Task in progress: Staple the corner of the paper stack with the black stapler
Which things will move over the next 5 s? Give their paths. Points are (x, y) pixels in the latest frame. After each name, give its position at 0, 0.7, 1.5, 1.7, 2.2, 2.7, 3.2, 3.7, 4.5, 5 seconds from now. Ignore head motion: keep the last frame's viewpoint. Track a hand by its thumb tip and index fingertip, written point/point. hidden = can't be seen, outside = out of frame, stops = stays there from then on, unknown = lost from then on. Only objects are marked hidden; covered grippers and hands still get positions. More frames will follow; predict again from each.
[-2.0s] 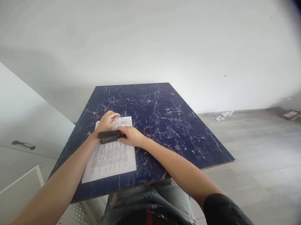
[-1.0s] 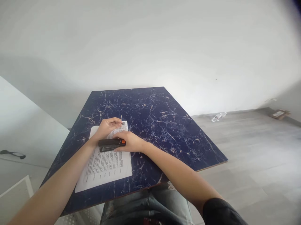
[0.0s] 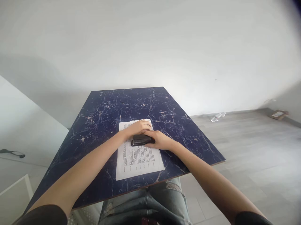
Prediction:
black stapler with orange button: (142, 140) (149, 137) (148, 133) (148, 134) (147, 134) (147, 134) (147, 134) (148, 135) (148, 129) (146, 132)
stack of printed white paper: (138, 150) (144, 146) stops
strip of metal staples: (118, 124) (121, 122) (126, 125) (127, 126) (129, 128) stops
left hand: (150, 131)/(152, 134) (124, 124)/(126, 120) (127, 125)/(129, 124) (129, 127)/(131, 127) (131, 129)/(133, 127) (131, 129)/(132, 128) (130, 129)/(132, 128) (125, 123)/(128, 125) (125, 121)/(135, 124) (133, 126)/(138, 125)
right hand: (146, 146)/(141, 137) (151, 142)/(151, 136) (150, 139)/(150, 132) (150, 139)/(150, 133) (149, 139)/(150, 133) (150, 138)/(150, 130) (154, 127)/(151, 131) (154, 128)/(151, 132) (153, 132)/(150, 129) (153, 138)/(144, 137)

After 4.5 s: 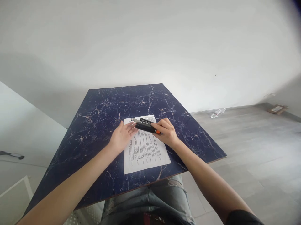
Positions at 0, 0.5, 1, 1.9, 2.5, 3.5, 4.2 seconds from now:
black stapler with orange button: (148, 127) (145, 130) (149, 127) (146, 133) (146, 133) (149, 129) (150, 130)
left hand: (123, 119)/(134, 122) (132, 124)/(137, 123) (111, 115)/(110, 114) (122, 120)/(122, 117) (129, 127)/(130, 128) (130, 127)/(133, 125) (129, 127)/(131, 125)
right hand: (153, 130)/(149, 126) (152, 136)/(144, 135) (151, 130)/(151, 126) (149, 136)/(148, 130) (149, 135)/(148, 130) (152, 132)/(151, 127) (152, 132)/(152, 127)

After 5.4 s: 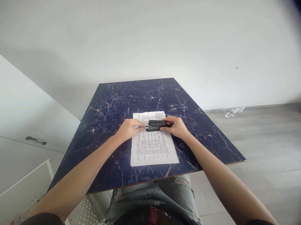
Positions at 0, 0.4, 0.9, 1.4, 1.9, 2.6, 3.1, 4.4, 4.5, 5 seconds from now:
black stapler with orange button: (159, 125) (159, 125) (159, 125) (159, 125) (158, 125) (158, 125) (158, 125) (176, 113) (179, 113) (176, 113)
left hand: (144, 128)/(146, 128) (141, 128)/(144, 126) (144, 127)/(148, 125) (147, 125)/(150, 122) (133, 115)/(134, 114) (134, 114)/(131, 110) (137, 117)/(133, 113) (136, 123)/(133, 123) (133, 121)/(133, 122) (135, 116)/(136, 113)
right hand: (161, 128)/(161, 123) (161, 128)/(161, 123) (161, 129)/(161, 123) (161, 130)/(161, 123) (160, 130)/(161, 123) (161, 130)/(161, 123) (161, 130)/(161, 123) (175, 115)/(177, 109) (178, 114)/(180, 109) (174, 116)/(176, 111)

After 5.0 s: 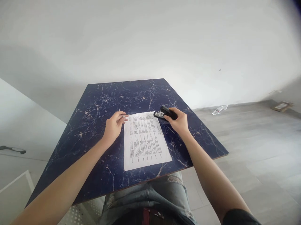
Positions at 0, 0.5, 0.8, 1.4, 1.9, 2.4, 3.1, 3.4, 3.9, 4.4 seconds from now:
black stapler with orange button: (166, 114) (148, 131) (148, 131) (148, 131) (148, 131) (148, 131) (148, 131) (148, 131) (162, 114) (168, 118)
strip of metal staples: (124, 116) (128, 120) (128, 120) (119, 112) (97, 113) (137, 122) (164, 106) hidden hidden hidden
left hand: (126, 118)/(126, 115) (134, 122)/(133, 119) (133, 120)/(132, 120) (120, 115)/(119, 112) (97, 114)/(97, 113) (136, 122)/(134, 120) (127, 127)/(123, 122) (128, 128)/(127, 123) (127, 129)/(129, 126) (123, 125)/(129, 123)
right hand: (164, 117)/(166, 111) (147, 134)/(146, 127) (147, 134)/(146, 127) (148, 134)/(147, 128) (148, 134)/(147, 127) (146, 122)/(144, 116) (166, 106)/(164, 107) (158, 109)/(156, 108) (160, 119)/(161, 115) (169, 121)/(168, 119)

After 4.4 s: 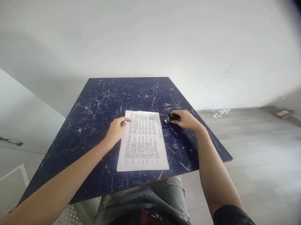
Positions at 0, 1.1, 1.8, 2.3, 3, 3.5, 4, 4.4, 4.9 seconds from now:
black stapler with orange button: (172, 118) (171, 118) (165, 118) (164, 119) (164, 119) (169, 118) (150, 118) (143, 126) (144, 126)
left hand: (125, 123)/(131, 122) (138, 128)/(141, 120) (139, 128)/(141, 120) (139, 128)/(141, 120) (139, 128)/(141, 120) (137, 128)/(136, 122) (141, 132)/(136, 119) (130, 125)/(135, 114) (120, 113)/(129, 114)
right hand: (173, 121)/(172, 119) (167, 115)/(167, 119) (163, 110)/(165, 120) (163, 111)/(165, 121) (159, 114)/(161, 120) (169, 120)/(168, 118) (153, 120)/(153, 116) (143, 129)/(142, 124) (151, 119)/(145, 120)

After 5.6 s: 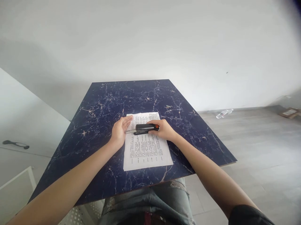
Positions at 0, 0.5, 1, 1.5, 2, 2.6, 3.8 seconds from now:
left hand: (123, 117)/(131, 117) (126, 115)/(134, 116) (126, 116)/(134, 117) (127, 116)/(134, 117) (128, 117)/(136, 116) (138, 125)/(142, 122) (111, 113)/(108, 121)
right hand: (149, 131)/(145, 126) (152, 126)/(142, 124) (154, 125)/(145, 121) (154, 125)/(145, 121) (151, 125)/(147, 120) (148, 130)/(146, 123) (165, 113)/(163, 113)

